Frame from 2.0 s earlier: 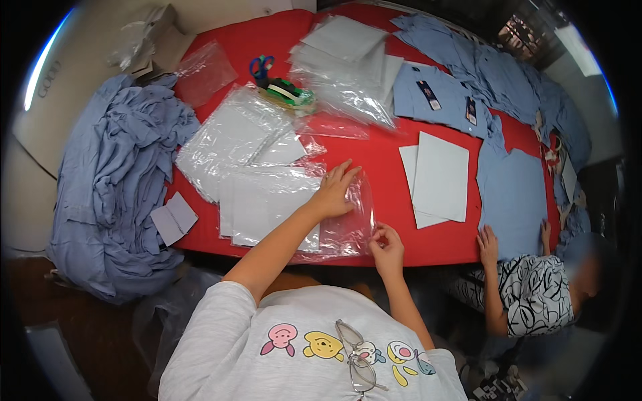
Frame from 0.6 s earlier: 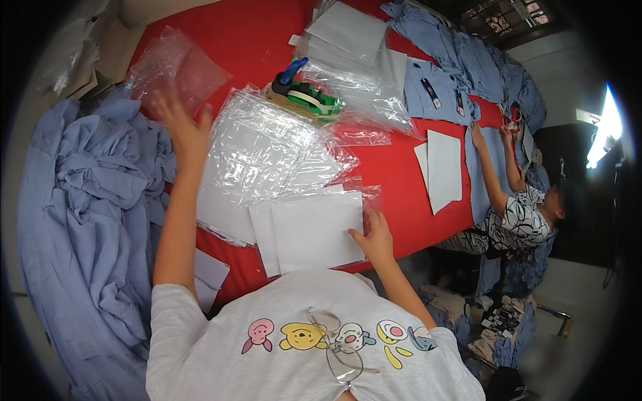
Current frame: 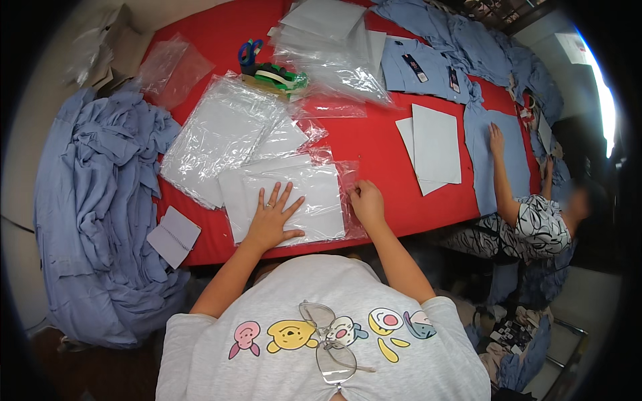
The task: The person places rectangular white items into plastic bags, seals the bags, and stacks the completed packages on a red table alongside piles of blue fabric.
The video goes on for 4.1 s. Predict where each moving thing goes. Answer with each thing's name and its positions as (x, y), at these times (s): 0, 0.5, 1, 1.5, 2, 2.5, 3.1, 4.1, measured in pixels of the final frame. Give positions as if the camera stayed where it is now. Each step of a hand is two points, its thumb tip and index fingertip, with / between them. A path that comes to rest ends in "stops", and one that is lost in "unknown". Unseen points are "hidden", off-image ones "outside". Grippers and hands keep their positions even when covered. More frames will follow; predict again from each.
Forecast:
clear plastic bag: (301, 204) (316, 213) (332, 217) (323, 217) (346, 207) (341, 212) (331, 217) (330, 210)
white rectangular sheet: (294, 205) (306, 215) (318, 219) (317, 219) (448, 184) (406, 153) stops
right hand: (349, 190)/(356, 190) (364, 204)/(366, 208) (411, 203)/(411, 202) (359, 201)/(356, 203) (481, 192)/(478, 192) (382, 216)/(391, 215) (368, 226)/(373, 205) (360, 203)/(365, 194)

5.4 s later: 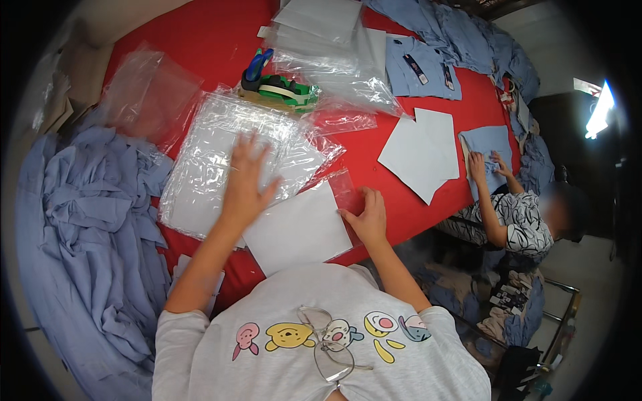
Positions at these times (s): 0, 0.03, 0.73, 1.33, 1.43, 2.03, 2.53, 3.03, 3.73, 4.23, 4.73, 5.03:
clear plastic bag: (303, 225) (303, 225) (328, 236) (332, 235) (333, 234) (338, 234) (334, 234) (326, 234) (340, 227) (338, 230) (334, 234) (330, 239)
white rectangular sheet: (297, 228) (296, 228) (317, 236) (321, 236) (318, 236) (322, 238) (320, 236) (316, 235) (442, 167) (427, 141) stops
left hand: (253, 155)/(235, 119) (273, 178)/(259, 142) unknown
right hand: (349, 206)/(360, 195) (347, 207)/(357, 197) (375, 249)/(375, 239) (395, 225)/(394, 224) (399, 220)/(398, 220) (388, 201)/(392, 203) (379, 200)/(373, 192) (345, 217)/(346, 215) (467, 183)/(467, 180) (387, 210)/(391, 205) (379, 233)/(383, 217) (366, 242)/(371, 216)

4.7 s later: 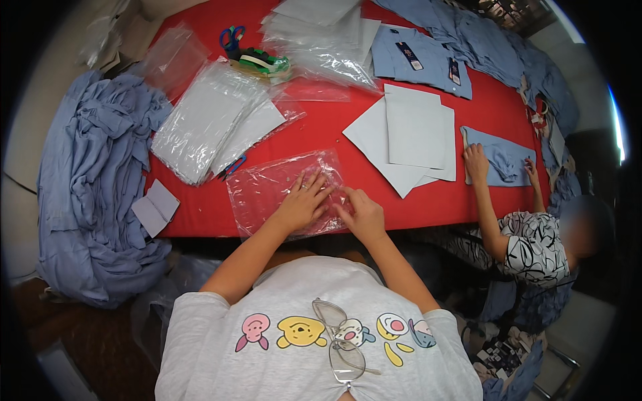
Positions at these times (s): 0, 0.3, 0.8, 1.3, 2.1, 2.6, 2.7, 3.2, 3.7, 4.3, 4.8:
clear plastic bag: (287, 195) (284, 200) (289, 194) (284, 202) (171, 58) (182, 59) (175, 62) (180, 60) stops
clear plastic bag: hidden hidden hidden (206, 120) (206, 120) (215, 122) (210, 124) (278, 171) (303, 185) (297, 184) (299, 191)
white rectangular sheet: hidden hidden hidden (203, 125) (203, 125) (211, 129) (207, 130) (271, 173) (297, 185) (288, 183) (286, 190)
left hand: (325, 207)/(332, 185) (315, 189)/(315, 179) (332, 160)/(325, 164) (315, 176)/(314, 159) (139, 57)/(131, 55) (154, 63)/(144, 49) (167, 64)/(157, 47) (185, 76)/(180, 60) (198, 63)/(184, 52) (285, 208)/(290, 176) (282, 217)/(291, 185)
right hand: (337, 208)/(343, 190) (323, 216)/(334, 190) (333, 229)/(345, 208) (357, 210)/(361, 200) (291, 158)/(292, 150) (260, 99)/(270, 92) (256, 96)/(267, 93) (332, 177)/(338, 176) (355, 202)/(371, 188) (348, 196)/(353, 197) (378, 200)/(390, 195)

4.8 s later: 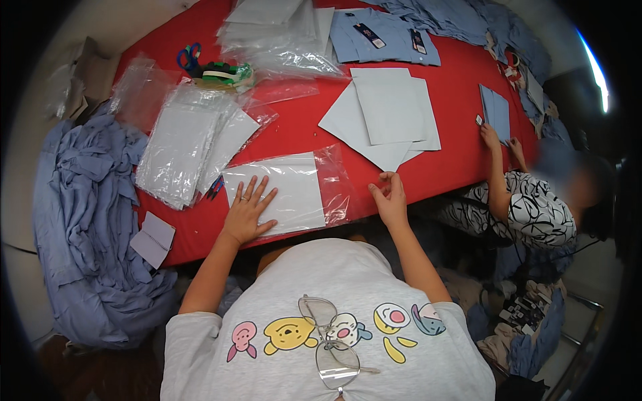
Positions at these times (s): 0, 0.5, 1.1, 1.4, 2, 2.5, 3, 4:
clear plastic bag: (288, 193) (301, 194) (295, 197) (301, 197) (301, 193) (298, 196) (295, 196) (120, 100)
white rectangular sheet: (275, 195) (283, 196) (282, 197) (292, 198) (405, 110) (396, 107) stops
right hand: (367, 187)/(379, 180) (374, 162)/(378, 165) (329, 177)/(329, 178) (332, 195)/(338, 195) (422, 148)/(419, 155) (356, 194)/(363, 189) (349, 199)/(356, 176) (339, 165)/(341, 158)

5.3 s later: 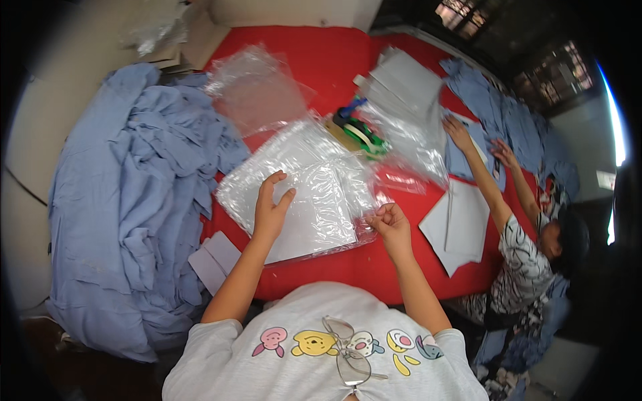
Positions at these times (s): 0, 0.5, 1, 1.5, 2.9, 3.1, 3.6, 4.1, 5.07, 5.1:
clear plastic bag: (311, 213) (367, 269) (366, 272) (368, 270) (375, 267) (365, 264) (377, 271) (366, 266) stops
white rectangular sheet: (303, 214) (358, 266) (359, 272) (361, 269) (361, 266) (354, 263) (377, 271) (473, 228) (466, 223) (466, 223)
left hand: (296, 192)/(286, 176) (367, 286)/(379, 260) (364, 287)/(377, 262) (362, 283)/(373, 256) (349, 265)/(343, 240) (321, 268)/(312, 246) (326, 273)/(319, 250) (332, 273)/(324, 249) (384, 292)/(396, 268) (384, 291)/(396, 267)
right hand: (371, 219)/(378, 215) (419, 276)/(428, 266) (414, 257)/(415, 254) (433, 262)/(434, 257) (425, 259)/(420, 257) (403, 251)/(398, 248) (405, 264)/(409, 264) (476, 253)/(473, 251) (403, 280)/(413, 266) (402, 282)/(412, 267)

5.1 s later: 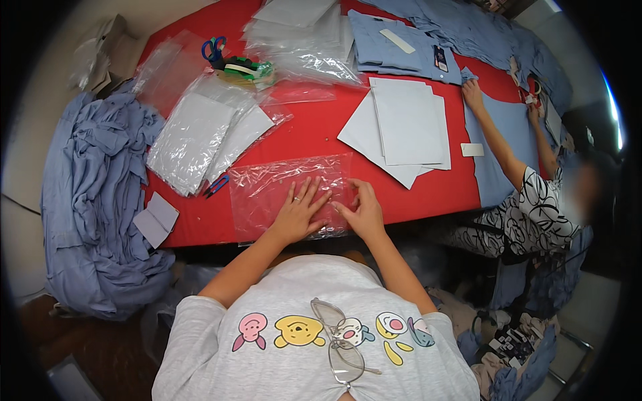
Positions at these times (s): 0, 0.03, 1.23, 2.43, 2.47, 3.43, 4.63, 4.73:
clear plastic bag: (291, 197) (291, 198) (169, 81) (167, 72) stops
clear plastic bag with white sheet: (193, 135) (193, 135) (193, 135) (246, 160) (255, 165) (295, 205) (290, 198) (291, 197)
clear plastic bag with white sheet: hidden hidden hidden (245, 156) (253, 160) (279, 186) stops
left hand: (325, 223)/(330, 192) (325, 222)/(330, 190) (155, 76)/(150, 78) (250, 168)/(241, 140) (261, 177)/(254, 148) (307, 209)/(309, 177) unknown
right hand: (338, 203)/(349, 186) (336, 205)/(347, 186) (352, 176)/(361, 162) (318, 174)/(326, 176) (329, 186)/(338, 188) (359, 180)/(360, 176) (365, 198)/(357, 189) (354, 207)/(347, 202)

